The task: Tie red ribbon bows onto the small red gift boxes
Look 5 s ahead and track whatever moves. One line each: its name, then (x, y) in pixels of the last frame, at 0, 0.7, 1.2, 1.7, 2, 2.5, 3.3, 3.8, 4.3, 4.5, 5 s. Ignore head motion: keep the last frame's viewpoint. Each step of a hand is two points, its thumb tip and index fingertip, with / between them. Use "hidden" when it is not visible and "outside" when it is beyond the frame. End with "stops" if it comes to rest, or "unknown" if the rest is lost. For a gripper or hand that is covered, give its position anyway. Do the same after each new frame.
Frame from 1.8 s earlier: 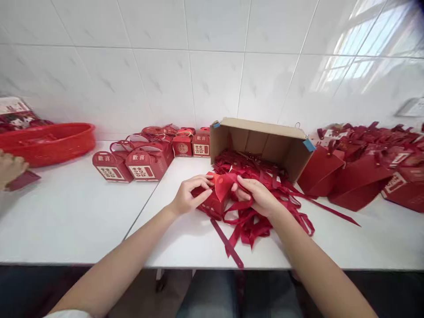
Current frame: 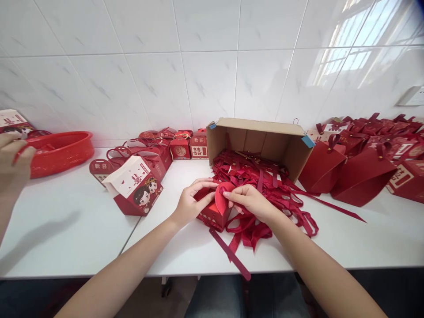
small red gift box with cord handle: (216, 210) (218, 209) (218, 205) (213, 201) stops
red satin ribbon: hidden hidden (233, 185) (216, 178) (216, 178) (211, 181) (228, 143) (252, 146) (220, 175) (218, 176) (216, 176)
left hand: (215, 193)/(218, 188) (213, 193)/(218, 192) (219, 182)/(223, 178) (186, 140)/(187, 130) (199, 179)/(197, 171) (198, 185)/(196, 184) (204, 189)/(196, 187) (206, 179)/(206, 175) (200, 172)/(200, 173) (199, 172)/(203, 166) (199, 174)/(205, 169)
right hand: (224, 192)/(230, 207) (224, 193)/(232, 208) (245, 170)/(239, 177) (207, 140)/(206, 158) (215, 166)/(213, 170) (214, 173)/(213, 173) (227, 137)/(222, 148) (255, 113)/(246, 124) (213, 168)/(222, 175) (215, 171)/(221, 177) (214, 173)/(221, 179)

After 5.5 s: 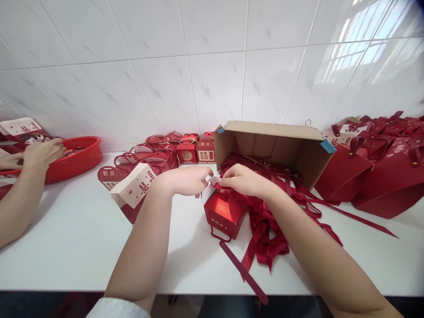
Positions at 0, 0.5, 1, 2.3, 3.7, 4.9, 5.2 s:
small red gift box with cord handle: (225, 213) (226, 213) (234, 217) stops
red satin ribbon: (227, 190) (228, 191) (217, 179) (180, 181) (218, 148) (237, 156) (244, 160)
left hand: (210, 186)/(213, 188) (211, 185)/(205, 191) (207, 149)/(205, 153) (156, 126)/(155, 129) (214, 112)/(214, 112) (234, 141)/(236, 139) (238, 164)/(244, 162)
right hand: (218, 185)/(231, 192) (224, 187)/(236, 191) (235, 187)/(245, 187) (239, 187)/(258, 192) (234, 150)/(232, 134) (242, 144)/(238, 144) (245, 141)/(238, 144)

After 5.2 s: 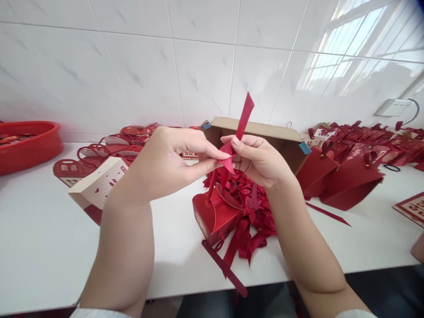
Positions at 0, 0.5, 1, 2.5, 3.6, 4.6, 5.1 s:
red satin ribbon: (229, 159) (229, 157) (222, 174) (217, 195) (217, 208) (232, 211) (221, 207)
left hand: (223, 162)/(230, 160) (222, 168)/(227, 167) (215, 164)/(221, 155) unknown
right hand: (232, 139)/(223, 141) (228, 163)/(229, 160) (238, 164)/(230, 170) (263, 182)/(269, 188) (225, 216)/(235, 222) (245, 218)/(236, 204) (231, 205)/(227, 207)

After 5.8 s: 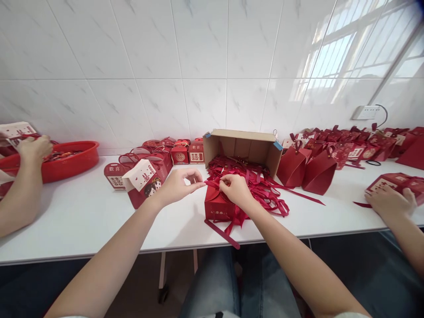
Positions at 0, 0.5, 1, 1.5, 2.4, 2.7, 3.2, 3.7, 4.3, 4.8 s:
red satin ribbon: (214, 185) (215, 179) (216, 184) (214, 190) (217, 190) (215, 194) (217, 194) (212, 199) (214, 204) (214, 205)
left hand: (206, 183)/(201, 185) (222, 166)/(218, 166) (216, 188)/(210, 190) (215, 191)/(211, 188) (215, 194)/(213, 191) (211, 192)/(212, 192) (209, 192)/(214, 194) (205, 192)/(209, 189) (204, 196)/(208, 196) (211, 193)/(209, 197)
right hand: (221, 183)/(217, 188) (215, 186)/(219, 196) (217, 187)/(220, 181) (217, 191)/(214, 190) (215, 188)/(213, 193) (221, 189)/(217, 193) (221, 186)/(220, 186) (221, 194)/(209, 194) (226, 200)/(208, 204) (226, 200)/(207, 205)

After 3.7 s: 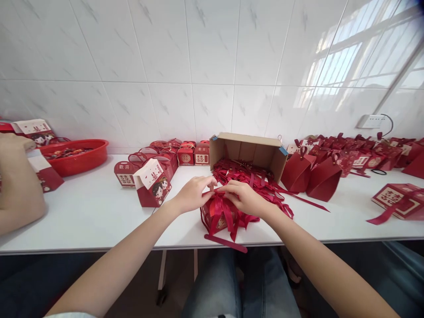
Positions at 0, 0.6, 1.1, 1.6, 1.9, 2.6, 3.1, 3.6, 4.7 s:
left hand: (212, 192)/(217, 189) (211, 196)/(215, 197) (218, 193)/(216, 198) (220, 195)/(216, 202) (220, 190)/(218, 196) (223, 188)/(220, 192) (225, 195)/(220, 197) (225, 194)/(220, 195) (211, 195)/(209, 183)
right hand: (228, 195)/(216, 194) (232, 202)/(214, 204) (232, 201)/(213, 205) (233, 202)/(214, 205) (233, 201)/(213, 204) (228, 191)/(228, 189) (233, 188)/(237, 190) (228, 188)/(237, 197) (243, 197)/(236, 185)

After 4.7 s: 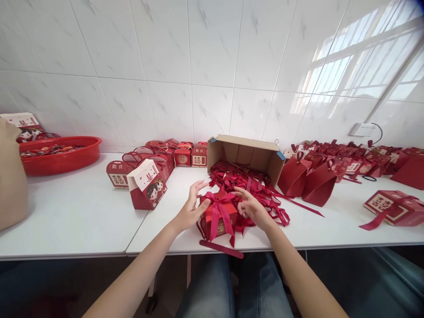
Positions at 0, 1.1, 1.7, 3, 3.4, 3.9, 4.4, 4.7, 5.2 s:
small red gift box with cord handle: (217, 218) (309, 193) (341, 196) stops
red satin ribbon: (218, 201) (313, 181) (344, 184) stops
flat dark red handle strap: (221, 248) (221, 248) (221, 248) (290, 186) hidden hidden hidden hidden hidden
red and white cartoon couple gift box: (146, 185) (146, 185) (146, 185) (146, 185) (146, 185) (152, 182) (207, 179) (211, 179) (211, 179)
left hand: (208, 199)/(207, 186) (200, 221)/(200, 213) (201, 221)/(200, 212) (198, 223)/(198, 212) (184, 208)/(182, 200) (151, 183)/(145, 183) (203, 179)/(200, 174) (207, 184)/(204, 177) (206, 184)/(204, 180)
right hand: (241, 201)/(234, 189) (308, 197)/(337, 190) (281, 216)/(279, 207) (276, 197)/(278, 193) (275, 222)/(272, 219) (268, 226)/(263, 223) (276, 216)/(272, 213) (253, 175)/(247, 173) (236, 168)/(238, 167)

